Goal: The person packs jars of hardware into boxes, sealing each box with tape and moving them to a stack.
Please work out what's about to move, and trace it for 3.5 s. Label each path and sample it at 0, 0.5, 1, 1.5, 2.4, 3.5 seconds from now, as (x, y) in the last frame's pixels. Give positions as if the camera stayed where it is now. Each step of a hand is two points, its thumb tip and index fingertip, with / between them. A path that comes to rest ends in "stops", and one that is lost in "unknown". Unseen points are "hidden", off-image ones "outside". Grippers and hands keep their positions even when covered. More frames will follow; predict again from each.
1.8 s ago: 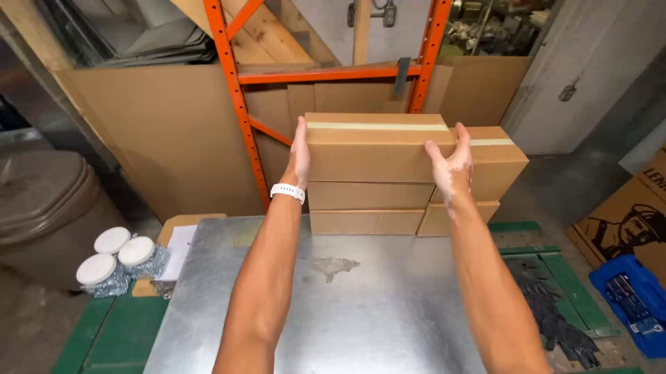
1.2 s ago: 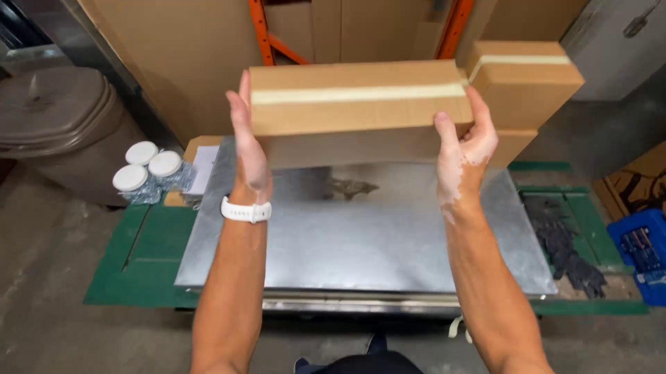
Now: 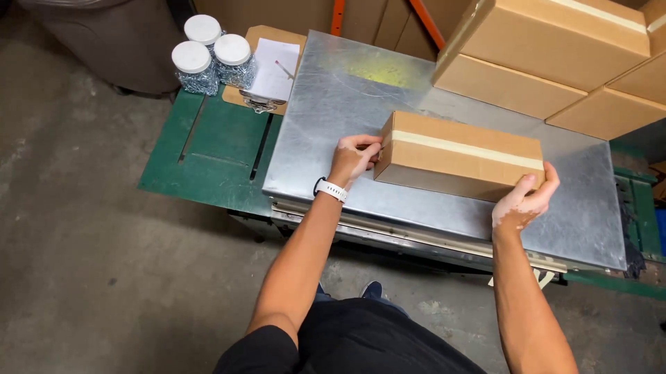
long cardboard box: (460, 158) (459, 158) (465, 163) (465, 163) (447, 151) (435, 145)
strip of masking tape: (465, 150) (463, 150) (492, 158) (475, 150) (448, 138) outside
left hand: (379, 145)/(383, 140) (374, 141)/(376, 145) (365, 123)/(360, 124) (379, 122)/(376, 120) (370, 93)/(338, 75) outside
right hand: (533, 179)/(544, 165) (533, 179)/(545, 165) (399, 133)/(394, 114) (387, 124)/(380, 111) (470, 209)/(515, 161) (415, 188)/(461, 162)

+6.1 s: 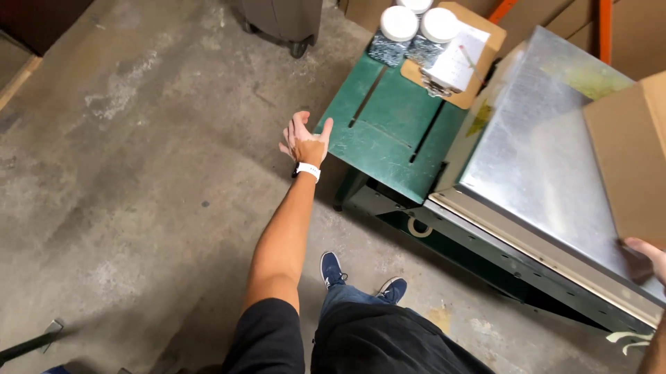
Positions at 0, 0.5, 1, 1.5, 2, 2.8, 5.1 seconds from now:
long cardboard box: (630, 161) (621, 192) outside outside (611, 189) (615, 179) (642, 178)
white-lidded jar of screws: outside outside outside outside outside (656, 194) (372, 55)
left hand: (330, 123)/(310, 118) (626, 148)/(619, 125) (627, 192)/(627, 121) (572, 144)/(594, 127) (585, 115)/(549, 113) outside/(583, 177) (404, 66)/(360, 23)
right hand: (623, 234)/(633, 260) (631, 266)/outside outside outside (644, 243)/outside (643, 237)/outside outside

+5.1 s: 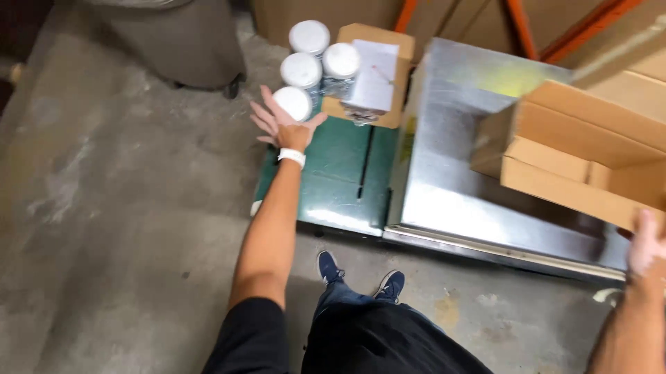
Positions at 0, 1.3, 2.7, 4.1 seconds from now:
long cardboard box: (583, 156) (579, 168) (563, 168) (585, 154)
strip of masking tape: hidden (589, 138) (587, 156) hidden
left hand: (327, 113)/(268, 87) (495, 168)/(488, 176) (487, 154)/(485, 153) outside
right hand: (642, 214)/outside outside (646, 172)/(647, 166) (548, 175)/(572, 173)

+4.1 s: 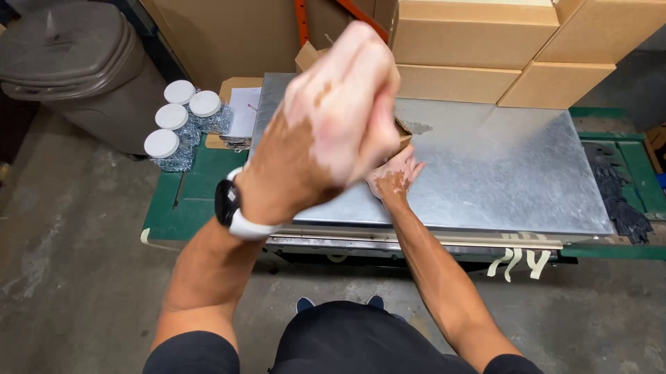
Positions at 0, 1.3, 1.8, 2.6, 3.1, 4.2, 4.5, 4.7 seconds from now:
long cardboard box: (399, 133) (361, 108) (370, 127) (360, 141) (373, 140) (354, 174) (357, 172) (346, 169)
strip of masking tape: hidden hidden (199, 257) (201, 249) (190, 247) stops
left hand: (377, 96)/(377, 100) (193, 282)/(191, 282) (180, 242)/(183, 242) (183, 231)/(179, 234) (187, 233)/(163, 190) (287, 133)/(285, 123) (288, 121)/(274, 137) (275, 114)/(274, 128)
right hand: (374, 157)/(400, 152) (371, 153)/(428, 148) (377, 155)/(419, 170) (359, 155)/(385, 168) (369, 156)/(407, 170) (404, 209)/(417, 174) (426, 151)/(420, 165) (386, 181)/(388, 189)

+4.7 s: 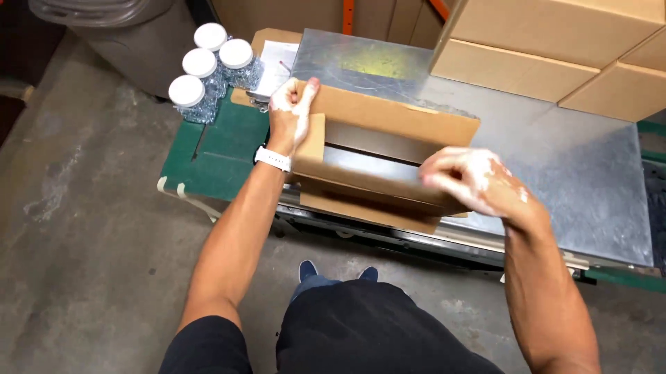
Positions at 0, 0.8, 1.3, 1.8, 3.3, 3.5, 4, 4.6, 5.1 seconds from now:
long cardboard box: (380, 154) (450, 174) (395, 161) (402, 180) (635, 201) (642, 205) outside stops
long cardboard box: (546, 29) (546, 29) (546, 29) (546, 29) (546, 29) (546, 29) (546, 29) (557, 10) (518, 96)
strip of masking tape: hidden hidden hidden hidden outside outside outside outside (525, 73)
left hand: (311, 80)/(307, 96) (301, 183)/(355, 133) (348, 210)/(352, 178) (359, 204)/(360, 176) (463, 206)/(438, 176) (467, 208)/(444, 177) (478, 63)/(438, 31) (490, 26)/outside (426, 126)/(415, 41)
right hand: (425, 176)/(423, 184) (551, 200)/(623, 171) (492, 219)/(481, 243) (484, 195)/(485, 217) outside outside (627, 128)/(660, 123) (559, 175)/(577, 172) outside

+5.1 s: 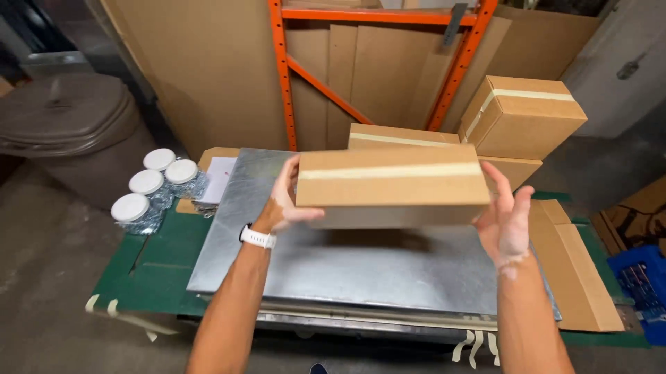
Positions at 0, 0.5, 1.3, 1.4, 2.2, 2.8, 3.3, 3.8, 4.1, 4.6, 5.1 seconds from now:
long cardboard box: (391, 187) (372, 251) (398, 238) (398, 239) (360, 241) (356, 241) (331, 226) (317, 210) (323, 207) (311, 200) (314, 199)
strip of masking tape: (390, 170) (371, 239) (391, 232) (391, 232) (360, 226) (359, 226) (332, 218) (309, 195) (318, 248) (274, 330) outside
left hand: (324, 217)/(307, 155) (333, 280)/(301, 225) (306, 260)/(308, 254) (307, 258)/(308, 255) (272, 194)/(271, 190) (284, 197)/(278, 193) (274, 163)/(274, 164) (263, 172)/(264, 168) (279, 271)/(282, 269) (212, 305)/(192, 297) outside
right hand: (531, 187)/(488, 164) (435, 241)/(432, 224) (445, 220)/(448, 230) (446, 219)/(450, 232) (384, 297)/(423, 243) (381, 303)/(417, 251) (344, 295)/(389, 250) (313, 269)/(367, 238) (310, 264)/(364, 235) (311, 265)/(366, 236) (316, 260)/(365, 232)

